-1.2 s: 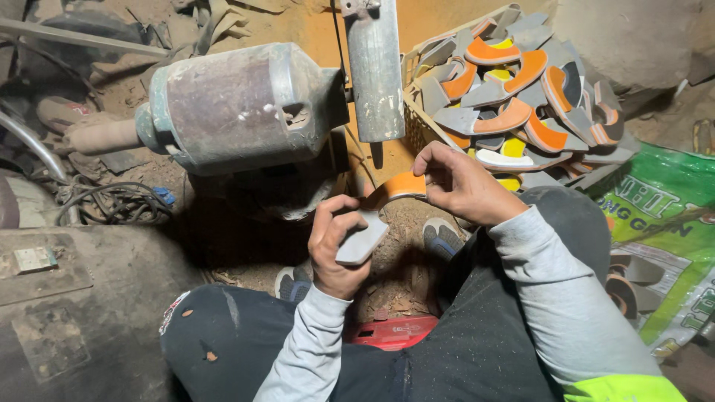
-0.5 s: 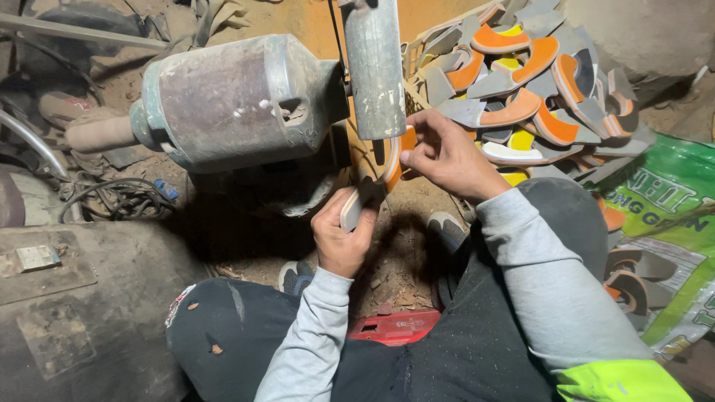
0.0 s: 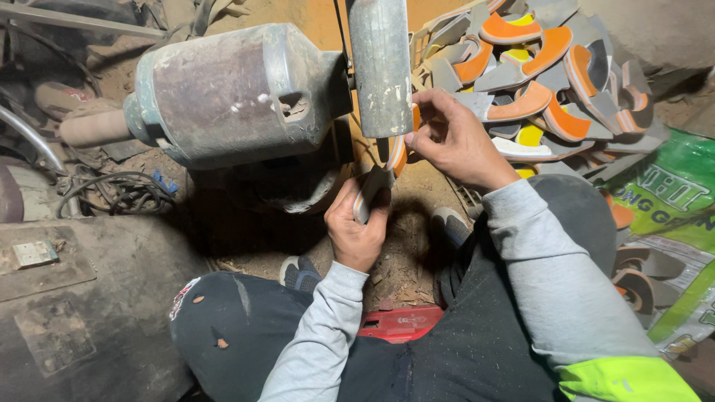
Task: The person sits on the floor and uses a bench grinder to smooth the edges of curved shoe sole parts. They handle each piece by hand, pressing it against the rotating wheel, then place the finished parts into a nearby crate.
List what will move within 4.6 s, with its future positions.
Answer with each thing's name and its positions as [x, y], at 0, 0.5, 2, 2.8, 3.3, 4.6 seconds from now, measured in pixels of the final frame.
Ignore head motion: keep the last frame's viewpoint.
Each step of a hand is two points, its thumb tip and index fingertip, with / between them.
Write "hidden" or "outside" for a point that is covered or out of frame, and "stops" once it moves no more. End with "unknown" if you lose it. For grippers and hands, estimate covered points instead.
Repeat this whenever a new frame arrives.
curved orange and gray sole piece: [390, 168] [390, 169] [370, 188] [371, 183] [386, 186] [380, 179]
left hand: [386, 190]/[381, 176] [384, 188]/[381, 175] [338, 187]/[339, 182] [335, 182]/[341, 174] [383, 225]/[381, 202] [366, 200]/[363, 180]
right hand: [408, 137]/[408, 106] [411, 134]/[411, 102] [393, 170]/[413, 152] [397, 159]/[408, 147] [419, 165]/[415, 136] [395, 155]/[404, 121]

